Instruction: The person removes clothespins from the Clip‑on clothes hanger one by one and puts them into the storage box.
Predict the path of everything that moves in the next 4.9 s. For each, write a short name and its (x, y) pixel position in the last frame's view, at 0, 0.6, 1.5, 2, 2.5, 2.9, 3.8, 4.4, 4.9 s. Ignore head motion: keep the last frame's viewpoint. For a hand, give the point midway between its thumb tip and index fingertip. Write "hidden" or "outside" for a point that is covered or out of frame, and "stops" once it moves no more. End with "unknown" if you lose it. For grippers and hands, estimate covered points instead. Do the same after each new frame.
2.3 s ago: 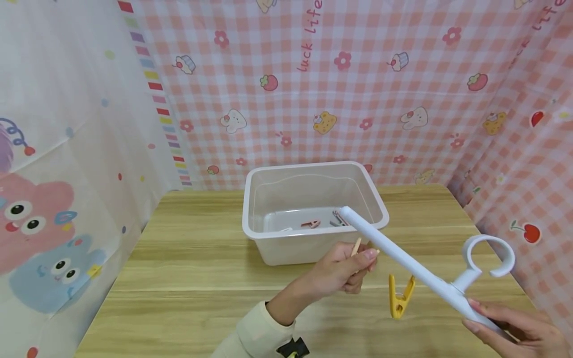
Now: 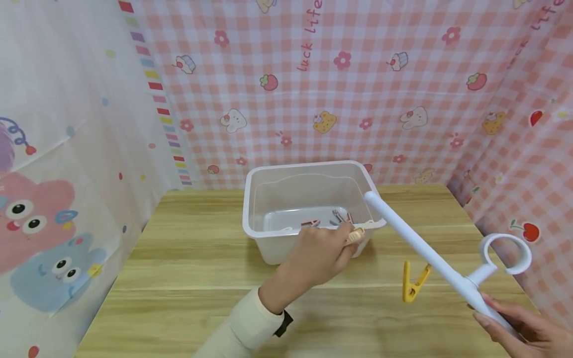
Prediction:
cream clothespin: (354, 237) (312, 179) (292, 151) (292, 157) (303, 162) (305, 167) hidden hidden hidden
left hand: (349, 235) (312, 187) (291, 159) (290, 163) (301, 170) (304, 174) (316, 167) (329, 182) (357, 218)
right hand: (471, 294) (480, 294) (483, 299) (479, 296) (478, 294) (480, 298) (477, 292) stops

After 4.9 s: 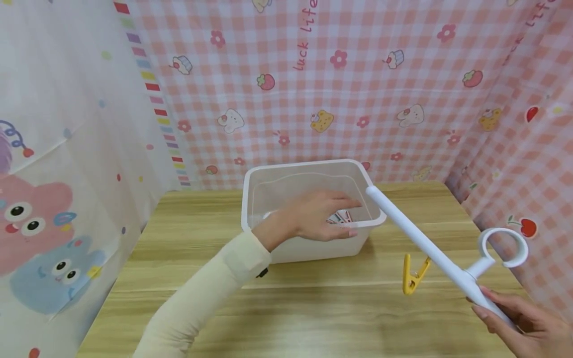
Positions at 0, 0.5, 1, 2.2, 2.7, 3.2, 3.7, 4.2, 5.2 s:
white clip-on clothes hanger: (465, 281) (463, 284) (457, 285) (455, 286) (452, 286) (452, 286) (451, 287) stops
yellow clothespin: (412, 277) (411, 278) (405, 281) (395, 268) (398, 265) (402, 267) (394, 266) (388, 263) (386, 262)
left hand: (354, 216) (384, 242) (400, 259) (409, 274) (398, 271) stops
right hand: (470, 285) (464, 290) (458, 293) (457, 298) (453, 296) (454, 297) (453, 300) (453, 301) (450, 297)

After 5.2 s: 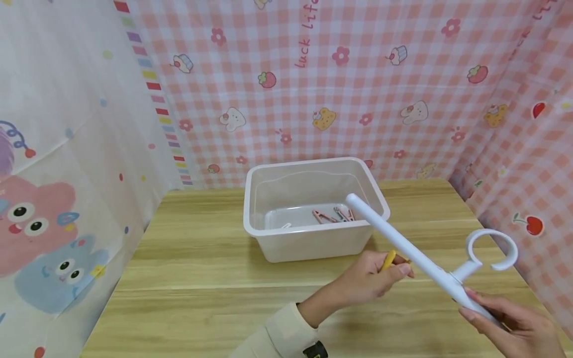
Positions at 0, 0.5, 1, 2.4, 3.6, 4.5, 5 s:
yellow clothespin: (389, 262) (398, 263) (405, 266) (389, 267) (401, 263) stops
left hand: (402, 270) (395, 270) (395, 262) (405, 267) (393, 268) (390, 263) (389, 262)

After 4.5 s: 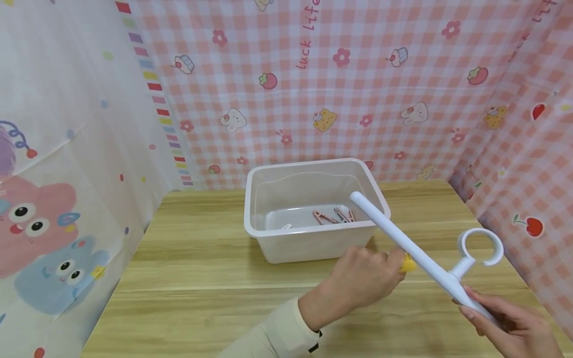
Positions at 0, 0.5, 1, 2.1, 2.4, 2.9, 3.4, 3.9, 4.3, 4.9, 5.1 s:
white clip-on clothes hanger: (450, 282) (457, 281) (467, 280) (470, 282) (469, 282) (466, 280) (464, 279) (465, 278) (463, 278) stops
yellow clothespin: (407, 264) (404, 262) (362, 227) (303, 160) (299, 160) (302, 166) (307, 223) stops
left hand: (391, 264) (390, 263) (357, 230) (305, 169) (301, 168) (307, 167) (307, 155) (305, 153) (293, 149) (270, 141) (261, 142)
right hand: (456, 290) (461, 293) (466, 289) (468, 291) (470, 290) (467, 288) (466, 286) (464, 286) (463, 288) stops

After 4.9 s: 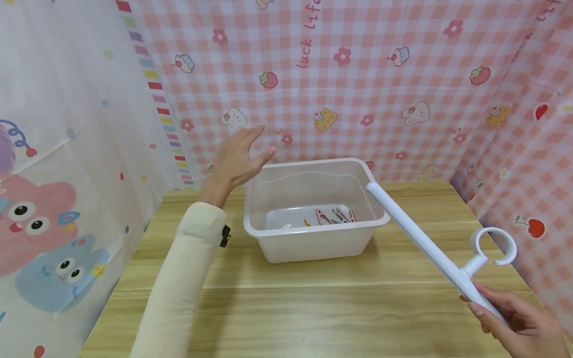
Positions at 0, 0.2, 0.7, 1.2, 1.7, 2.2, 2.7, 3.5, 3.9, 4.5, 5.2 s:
white clip-on clothes hanger: (463, 279) (460, 279) (457, 280) (456, 280) (452, 282) (450, 285) (446, 283) (407, 273) (387, 273) (360, 285) (342, 308)
left hand: (270, 140) (261, 142) (239, 152) (227, 172) (232, 185) (235, 193) (233, 195) (232, 197) (232, 198) (232, 203) (231, 204)
right hand: (462, 290) (459, 291) (456, 292) (454, 290) (451, 292) (450, 295) (445, 295) (413, 283) (393, 281) (369, 289) (349, 309)

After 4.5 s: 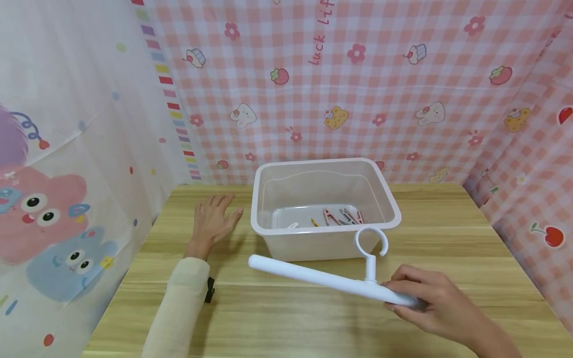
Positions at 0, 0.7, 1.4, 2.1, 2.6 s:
white clip-on clothes hanger: (370, 289) (349, 311) (330, 338) stops
right hand: (379, 294) (357, 312) (340, 336) (336, 338) (336, 338)

